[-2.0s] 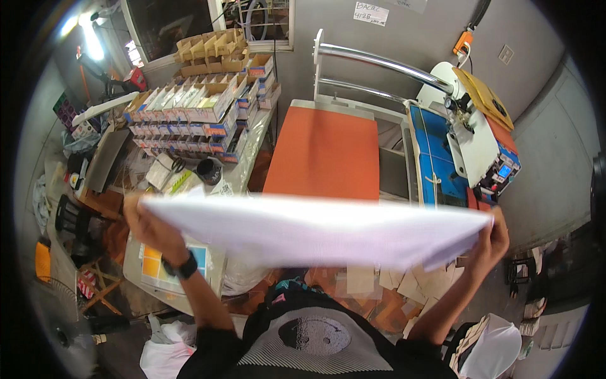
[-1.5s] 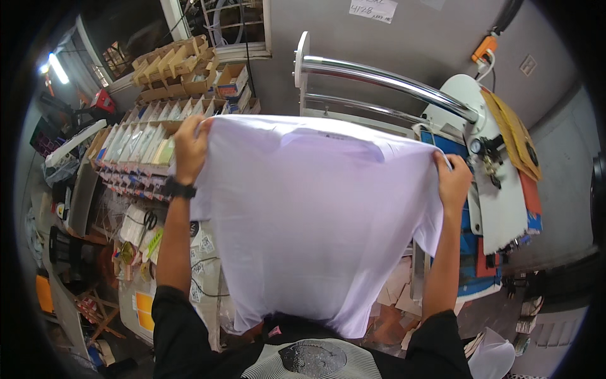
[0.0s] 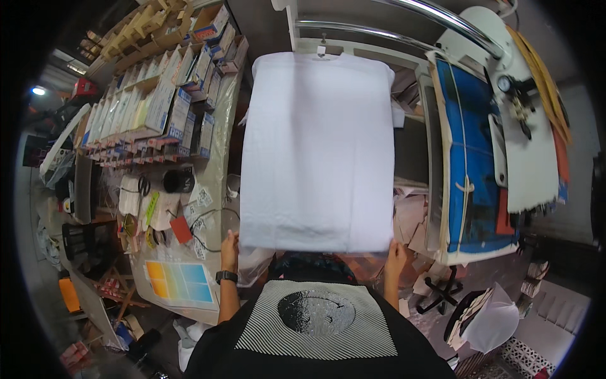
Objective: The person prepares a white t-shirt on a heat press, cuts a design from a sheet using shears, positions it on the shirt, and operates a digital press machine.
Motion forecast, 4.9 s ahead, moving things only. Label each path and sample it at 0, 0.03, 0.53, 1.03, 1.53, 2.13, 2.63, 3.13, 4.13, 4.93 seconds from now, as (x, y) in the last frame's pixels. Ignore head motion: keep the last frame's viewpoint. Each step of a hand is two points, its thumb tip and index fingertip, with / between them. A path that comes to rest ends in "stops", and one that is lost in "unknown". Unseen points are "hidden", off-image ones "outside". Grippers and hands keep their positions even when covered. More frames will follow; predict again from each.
left hand: (230, 231)/(243, 231) (232, 234)/(243, 233) (228, 236)/(232, 235) (226, 227)/(223, 224) (321, 154)/(320, 136) (239, 121)/(248, 135) (207, 114)/(224, 107) (225, 106)/(225, 105) (227, 106)/(229, 106) (222, 108)/(225, 108)
right hand: (394, 242)/(390, 243) (394, 242)/(390, 243) (393, 244)/(389, 249) (392, 241)/(392, 241) (333, 145)/(338, 129) (400, 131)/(399, 151) (412, 110)/(401, 108) (407, 125)/(411, 123) (409, 126)/(413, 124) (413, 122)/(411, 119)

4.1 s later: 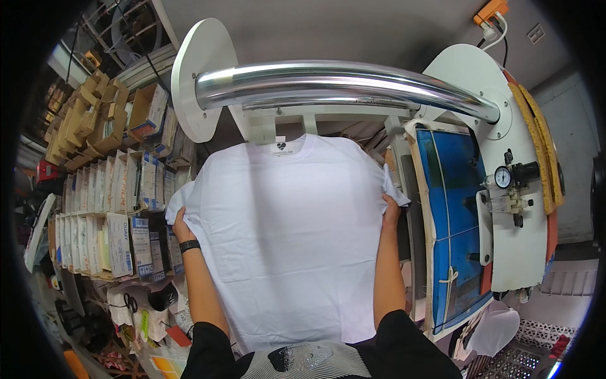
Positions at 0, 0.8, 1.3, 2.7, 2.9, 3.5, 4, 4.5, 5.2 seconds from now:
white t-shirt: (289, 242) (290, 243) (297, 241) (298, 274) (298, 278) (297, 272) (296, 251) (292, 247) (290, 242)
left hand: (185, 205)/(187, 203) (180, 209)/(183, 207) (226, 325)/(243, 321) (226, 343)/(228, 342) (224, 342)/(227, 341) (225, 343)/(227, 342) (212, 283)/(231, 285) (183, 220)/(197, 210) (180, 213)/(178, 209)
right hand: (383, 194)/(386, 187) (386, 190)/(384, 184) (388, 293)/(377, 294) (387, 321)/(389, 324) (392, 324)/(393, 326) (384, 322)/(385, 324) (382, 265)/(377, 267) (388, 191)/(373, 187) (386, 186)/(381, 180)

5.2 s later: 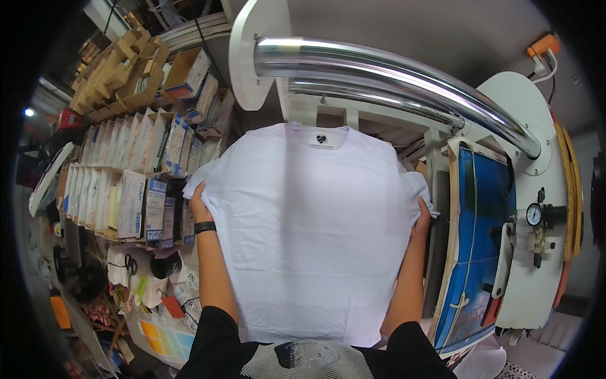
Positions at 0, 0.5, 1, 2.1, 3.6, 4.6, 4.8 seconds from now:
white t-shirt: (311, 234) (317, 233) (315, 235) (314, 242) (310, 268) (309, 249) (310, 249)
left hand: (203, 184)/(202, 179) (235, 207)/(225, 189) (255, 164)/(247, 149) (242, 292)/(224, 275) (218, 316)/(218, 313) (216, 294)/(216, 298) (217, 296)/(217, 299)
right hand: (416, 198)/(412, 191) (401, 235)/(410, 225) (379, 172)/(389, 156) (383, 295)/(392, 284) (395, 317)/(391, 315) (399, 286)/(394, 282) (398, 288)/(391, 286)

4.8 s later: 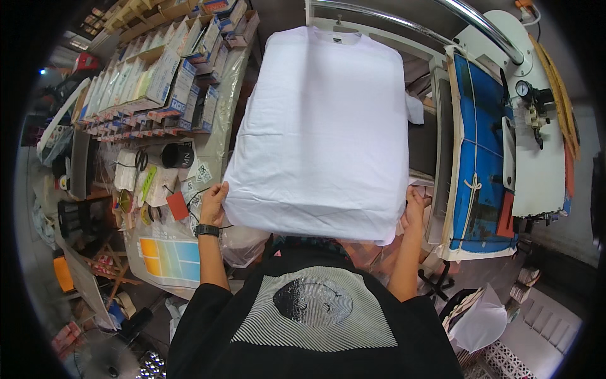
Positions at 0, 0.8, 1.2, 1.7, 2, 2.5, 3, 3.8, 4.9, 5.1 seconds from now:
white t-shirt: (324, 133) (324, 136) (323, 143) (326, 145) (324, 130) (327, 132) (329, 125) (321, 129) (328, 120) (328, 116)
left hand: (227, 185)/(225, 189) (221, 204)/(226, 204) (217, 207)/(218, 208) (221, 213)/(226, 212) (225, 198)/(228, 197) (251, 102)/(262, 106) (224, 100)/(245, 98) (220, 80)/(218, 80) (241, 82)/(229, 73) (322, 67)/(324, 54)
right hand: (409, 186)/(402, 185) (404, 216)/(401, 215) (407, 222)/(405, 221) (408, 226)/(404, 225) (405, 210)/(400, 209) (407, 113)/(398, 123) (426, 123)/(412, 119) (423, 116)/(423, 110) (417, 128)/(424, 126) (356, 70)/(363, 54)

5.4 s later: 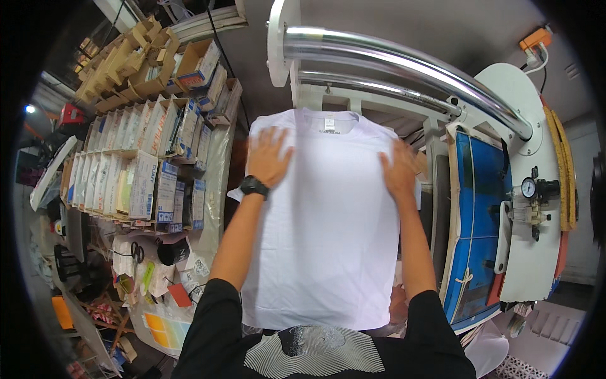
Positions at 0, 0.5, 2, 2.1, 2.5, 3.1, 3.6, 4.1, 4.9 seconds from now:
white t-shirt: (322, 218) (321, 220) (321, 222) (322, 222) (321, 226) (315, 234) (318, 239) (313, 241) (317, 238)
left hand: (291, 150)/(285, 128) (328, 154)/(330, 138) (313, 212)/(308, 190) (303, 219)/(296, 197) (286, 271)/(277, 251) (228, 300)/(235, 300) (224, 306)/(228, 305) (225, 306)/(229, 305) (227, 315)/(230, 314)
right hand: (384, 154)/(396, 143) (334, 144)/(336, 141) (351, 201)/(368, 183) (360, 207)/(377, 190) (344, 261)/(360, 241) (392, 304)/(387, 303) (394, 313)/(394, 315) (398, 309)/(394, 305) (395, 318)/(393, 317)

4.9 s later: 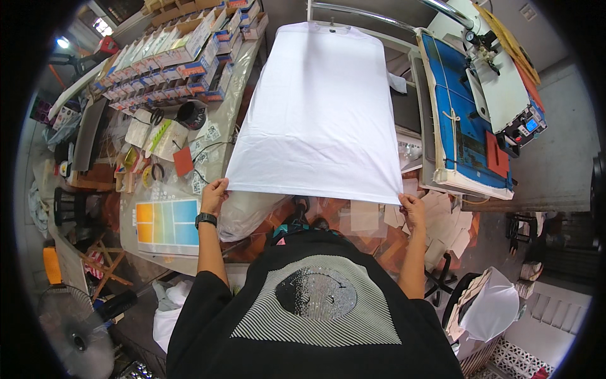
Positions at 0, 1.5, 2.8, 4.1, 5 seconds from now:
white t-shirt: (322, 112) (325, 99) stops
transfer sheet with orange-to-blue gradient design: (166, 224) (156, 227) (204, 134) (314, 82) (313, 84)
black-handled shears: (153, 119) (153, 119) (304, 106) (336, 161) (334, 167)
left hand: (226, 179)/(229, 181) (180, 240)/(179, 239) (225, 89)/(219, 81) (321, 124)/(318, 103) (327, 129)/(319, 105)
right hand: (400, 194)/(398, 196) (261, 196)/(264, 192) (302, 130)/(303, 111) (327, 171)/(328, 171) (324, 176)/(328, 176)

